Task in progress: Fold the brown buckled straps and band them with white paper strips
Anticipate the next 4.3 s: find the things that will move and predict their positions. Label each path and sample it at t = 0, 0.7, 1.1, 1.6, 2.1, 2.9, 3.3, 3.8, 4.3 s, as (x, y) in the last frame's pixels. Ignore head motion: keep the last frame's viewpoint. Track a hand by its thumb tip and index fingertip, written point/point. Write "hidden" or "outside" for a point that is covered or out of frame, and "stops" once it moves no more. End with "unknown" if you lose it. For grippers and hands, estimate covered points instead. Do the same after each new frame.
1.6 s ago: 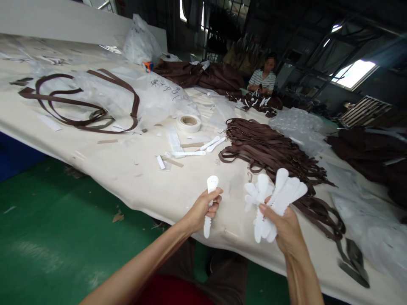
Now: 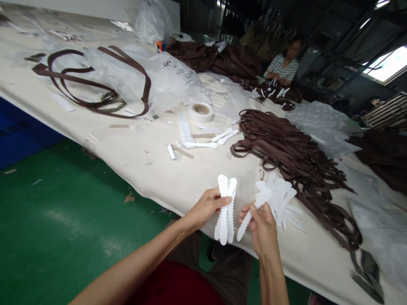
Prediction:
small stack of white paper strips: (226, 209) (222, 208) (230, 210) (226, 207) (225, 209) (218, 199) (216, 198) (221, 200) (228, 202)
left hand: (234, 200)/(230, 206) (232, 199)/(229, 202) (233, 195)/(231, 201) (227, 192)/(223, 196) (230, 197)/(226, 201) (221, 197)/(213, 198) (219, 200)/(215, 200) (223, 191)/(217, 197) (230, 194)/(223, 195)
right hand: (251, 205)/(250, 206) (233, 202)/(231, 207) (235, 204)/(234, 209) (238, 207)/(239, 209) (228, 203)/(228, 200) (212, 204)/(222, 203) (216, 203)/(224, 208) (226, 202)/(232, 208) (229, 199)/(226, 199)

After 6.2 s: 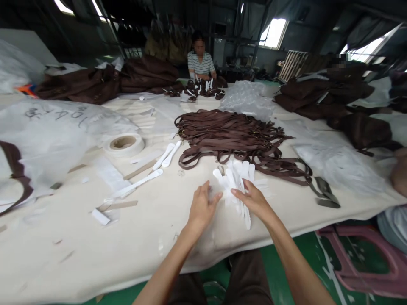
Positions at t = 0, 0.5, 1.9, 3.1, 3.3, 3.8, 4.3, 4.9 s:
large bunch of white paper strips: (235, 188) (240, 194) (241, 198) stops
brown buckled strap: hidden hidden (315, 15) outside (75, 14) (113, 62) (125, 71) (175, 229)
left hand: (221, 192)/(212, 184) (234, 190)/(227, 177) (322, 18)/(297, 41) unknown
right hand: (235, 189)/(238, 184) (252, 183)/(249, 177) (342, 36)/(340, 44) unknown

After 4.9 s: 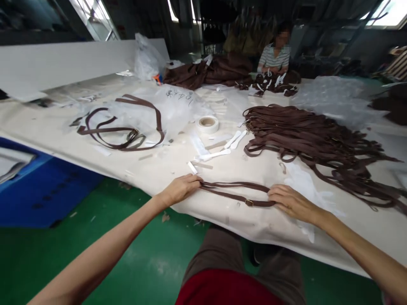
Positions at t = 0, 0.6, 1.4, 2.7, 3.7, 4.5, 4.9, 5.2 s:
brown buckled strap: (238, 193) (229, 189) (224, 186) (229, 182) (226, 191) (223, 186) (225, 186) (232, 186)
left hand: (199, 187)/(200, 190) (194, 184)/(199, 181) (199, 185)/(203, 181) (208, 197)/(217, 196) (212, 191)/(215, 192) (214, 186)/(222, 185) (221, 187)/(227, 178) (221, 186)/(224, 181)
right hand: (276, 202)/(272, 203) (230, 199)/(229, 195) (237, 191)/(233, 182) (245, 187)/(234, 179) (236, 193)/(231, 195) (226, 193)/(230, 190) (223, 190)/(228, 186) (244, 188)/(246, 187)

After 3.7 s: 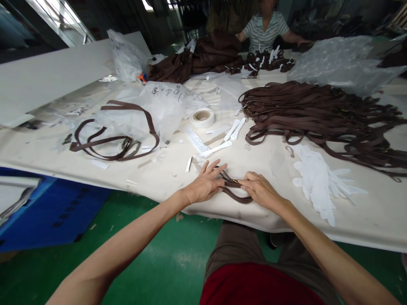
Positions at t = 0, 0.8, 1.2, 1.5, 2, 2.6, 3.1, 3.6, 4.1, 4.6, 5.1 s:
brown buckled strap: (233, 186) (229, 181) (231, 181) (238, 180) (237, 159) (261, 181) (255, 178) (248, 169) (266, 174) (261, 177) (264, 186)
single white paper strip: hidden hidden hidden hidden hidden (312, 157) (336, 147) (296, 166) (281, 207) (268, 207) (267, 200)
left hand: (219, 188)/(222, 188) (220, 183)/(228, 180) (227, 182)/(232, 173) (227, 181)/(230, 176) (237, 166)/(234, 168) (268, 187)/(263, 190) (261, 183)/(260, 184) (256, 177)/(256, 175) (257, 188)/(251, 173) (254, 188)/(248, 192) (251, 191)/(254, 188)
right hand: (244, 186)/(239, 190) (233, 188)/(237, 184) (230, 185)/(235, 180) (252, 180)/(253, 179) (307, 168)/(313, 170) (306, 165)/(311, 166) (328, 151)/(331, 157) (309, 166)/(302, 168) (261, 175)/(267, 187) (254, 189)/(257, 198) (260, 200)/(262, 208)

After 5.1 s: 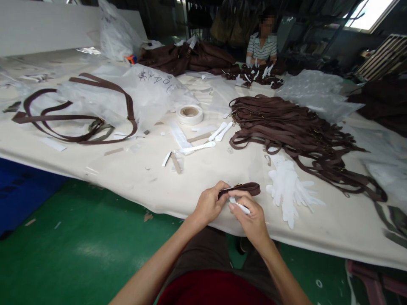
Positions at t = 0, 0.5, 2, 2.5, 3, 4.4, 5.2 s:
brown buckled strap: (239, 191) (240, 189) (223, 196) (233, 197) (237, 197) hidden hidden
single white paper strip: (240, 205) (232, 194) (229, 191) (226, 186) (229, 181) hidden hidden
right hand: (233, 204)/(234, 212) (236, 191)/(233, 199) (230, 178)/(226, 180) (227, 172)/(225, 174) (235, 168)/(234, 170) (283, 145)/(282, 139) (300, 165)/(295, 157)

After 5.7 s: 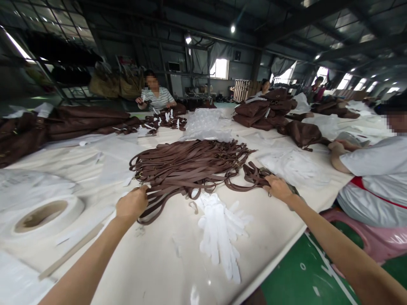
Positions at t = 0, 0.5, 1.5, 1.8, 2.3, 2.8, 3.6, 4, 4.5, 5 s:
brown buckled strap: (256, 175) (257, 161) (221, 145) (156, 80) outside outside hidden hidden hidden outside
right hand: (265, 186)/(263, 182) (259, 149)/(266, 152) (284, 90)/(260, 123) (201, 95)/(196, 72) (40, 78)/(26, 65) (28, 85)/(22, 87) outside unknown

